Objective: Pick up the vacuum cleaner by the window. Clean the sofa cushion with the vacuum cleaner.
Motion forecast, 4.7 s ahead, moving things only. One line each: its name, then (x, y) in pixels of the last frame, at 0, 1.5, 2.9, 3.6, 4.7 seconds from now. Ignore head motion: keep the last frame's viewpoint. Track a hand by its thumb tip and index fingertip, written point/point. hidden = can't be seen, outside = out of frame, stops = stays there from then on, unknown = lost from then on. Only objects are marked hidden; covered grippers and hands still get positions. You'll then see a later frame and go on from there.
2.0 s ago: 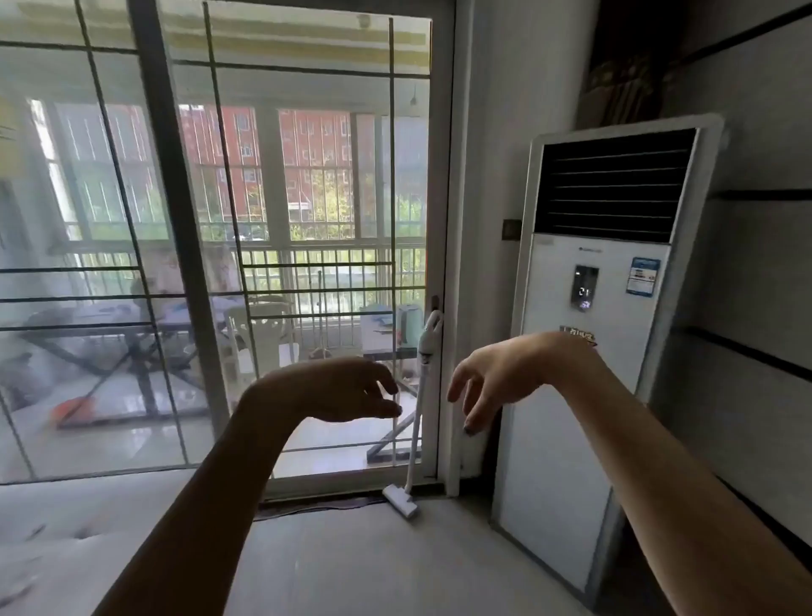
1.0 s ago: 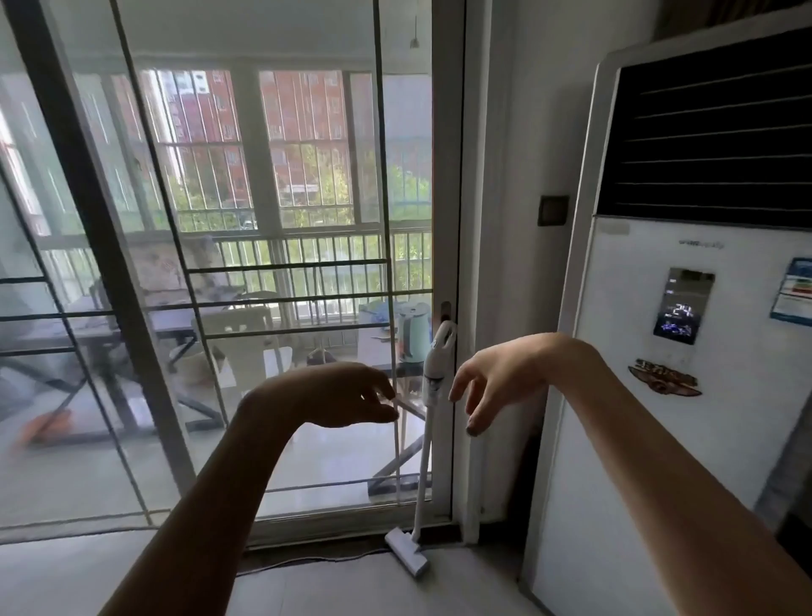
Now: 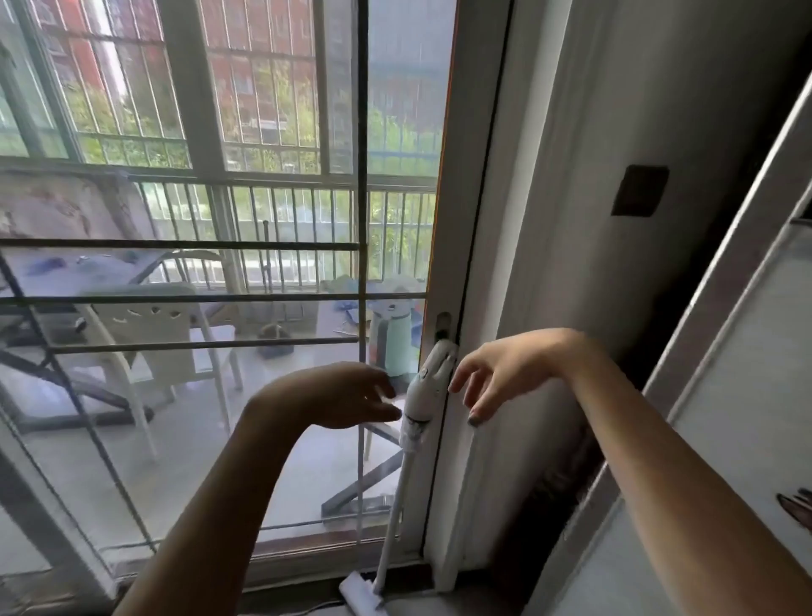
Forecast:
white stick vacuum cleaner: (415, 429) (415, 428) (353, 455) (240, 526) outside
left hand: (395, 410)/(396, 393) (388, 380)/(407, 404) (345, 409)/(356, 428) (251, 466)/(266, 454) outside
right hand: (470, 421)/(451, 394) (411, 374)/(419, 366) (374, 400)/(372, 392) (308, 441)/(316, 433) outside

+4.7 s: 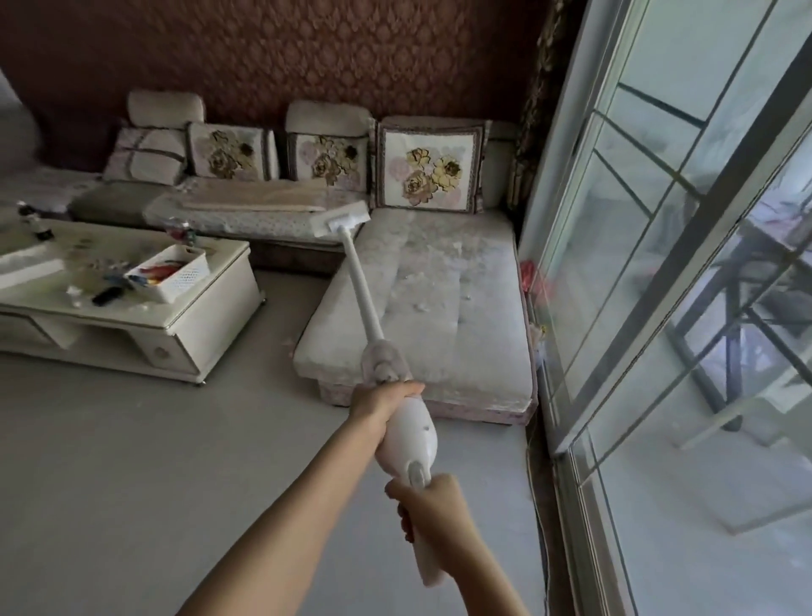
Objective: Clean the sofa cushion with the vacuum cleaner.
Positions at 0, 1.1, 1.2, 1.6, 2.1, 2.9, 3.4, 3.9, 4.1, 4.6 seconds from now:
white stick vacuum cleaner: (391, 387) (388, 410) (389, 413) (393, 416) (398, 414) (384, 374) (402, 323) (410, 287) (409, 269) (404, 231)
left hand: (430, 378)/(403, 395) (418, 417)/(386, 420) (419, 422)/(386, 424) (425, 427)/(391, 433) (420, 414)/(411, 444) (403, 377)/(395, 402) (418, 327)/(410, 349) (425, 292)/(418, 309) (423, 273)/(416, 291) (418, 236)/(411, 250)
right hand: (394, 497)/(402, 503) (359, 492)/(358, 498) (360, 493)/(361, 499) (369, 480)/(367, 496) (392, 472)/(377, 491) (372, 418)/(357, 432) (395, 356)/(383, 366) (405, 312)/(395, 321) (405, 291)/(395, 300) (401, 246)/(392, 253)

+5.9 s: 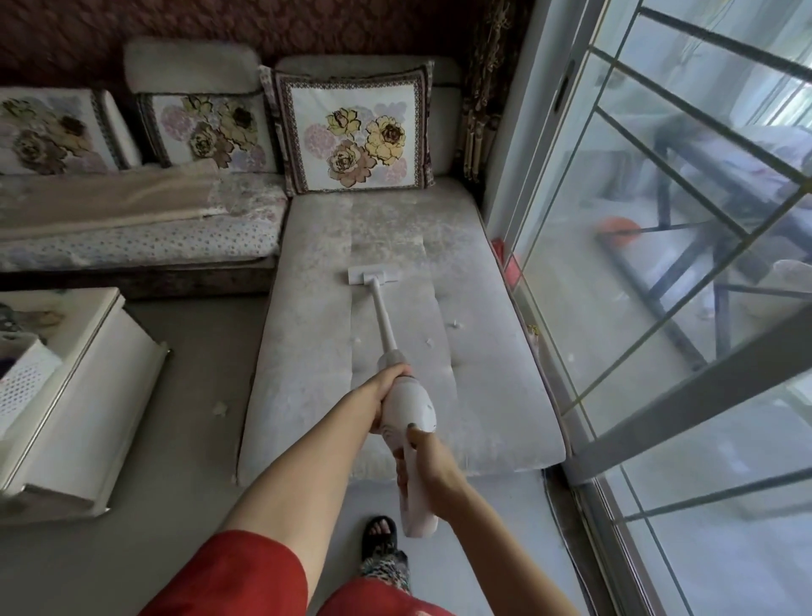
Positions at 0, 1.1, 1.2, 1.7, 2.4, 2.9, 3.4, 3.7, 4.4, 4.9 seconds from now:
white stick vacuum cleaner: (400, 377) outside outside outside outside outside outside outside (469, 440) (464, 342)
left hand: (422, 373)/(415, 399) outside outside outside outside outside outside outside (486, 427)/(477, 461) (481, 337)/(470, 370)
right hand: (408, 432)/(397, 456) outside outside outside unknown

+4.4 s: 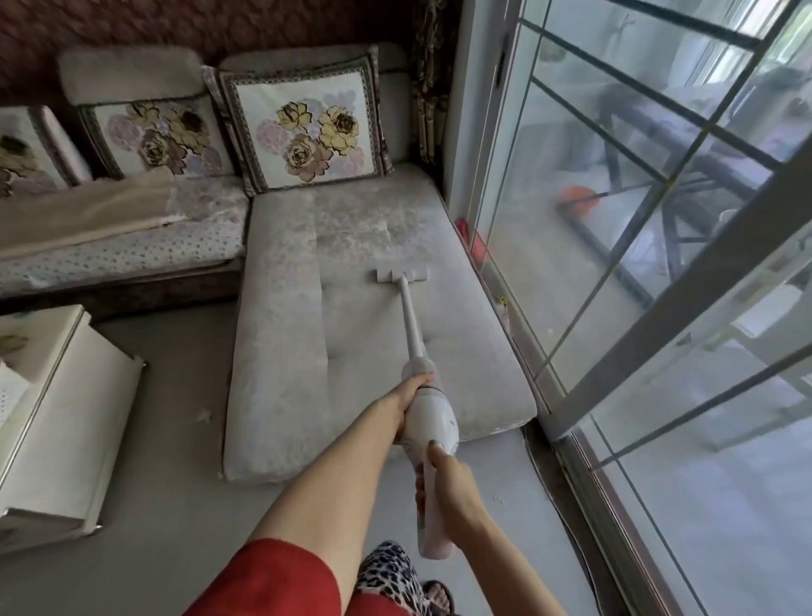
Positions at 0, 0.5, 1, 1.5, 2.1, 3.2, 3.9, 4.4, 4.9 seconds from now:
white stick vacuum cleaner: (424, 386) (416, 303) (405, 267) (418, 291) (444, 398) outside (448, 497) (452, 384) (432, 298)
left hand: (441, 376)/(436, 408) (433, 298)/(429, 331) (422, 264)/(422, 295) (433, 290)/(431, 316) (461, 388)/(460, 421) (459, 587)/outside (470, 476)/(459, 508) (462, 374)/(462, 400) (447, 295)/(445, 321)
right hand: (430, 448)/(417, 473) (425, 340)/(412, 355) (409, 298)/(399, 312) (425, 332)/(416, 348) (458, 465)/(446, 490) outside (455, 590)/outside (461, 449)/(451, 472) (438, 340)/(425, 357)

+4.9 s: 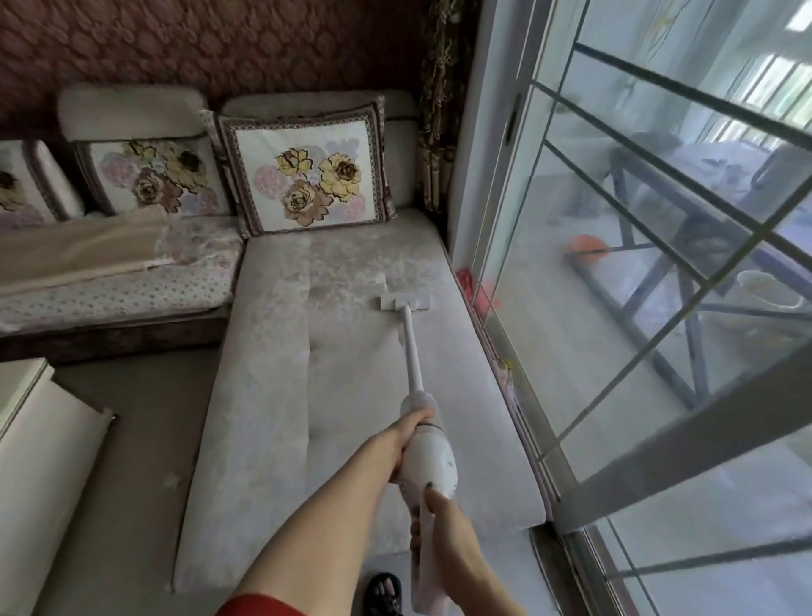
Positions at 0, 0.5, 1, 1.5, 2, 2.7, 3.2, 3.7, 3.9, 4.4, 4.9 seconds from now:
white stick vacuum cleaner: (422, 422) (401, 354) (390, 341) (346, 359) (331, 418) outside outside outside outside outside outside
left hand: (442, 414)/(438, 445) (419, 351)/(415, 381) (411, 341)/(406, 366) (367, 352)/(367, 381) (354, 408)/(350, 441) (377, 604)/outside outside outside outside outside outside
right hand: (426, 493)/(409, 516) (402, 404)/(389, 422) (390, 393)/(384, 410) (356, 409)/(347, 433) (344, 479)/(332, 510) outside outside outside outside unknown

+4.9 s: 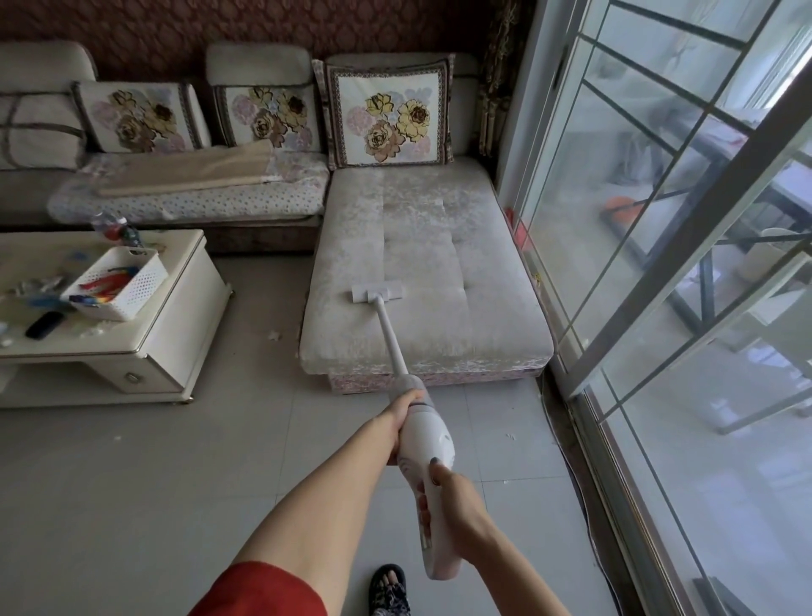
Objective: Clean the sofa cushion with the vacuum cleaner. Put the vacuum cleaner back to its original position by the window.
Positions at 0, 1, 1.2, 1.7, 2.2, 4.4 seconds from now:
white stick vacuum cleaner: (415, 404) (422, 380) (428, 374) (435, 359) (467, 337) outside
left hand: (430, 393)/(426, 427) (417, 341)/(427, 372) (426, 341)/(434, 368) (433, 333)/(443, 349) (458, 313)/(472, 327) outside
right hand: (431, 466)/(420, 494) (453, 434)/(442, 466) (441, 420)/(450, 454) (465, 420)/(476, 434) (544, 403)/(555, 408) outside

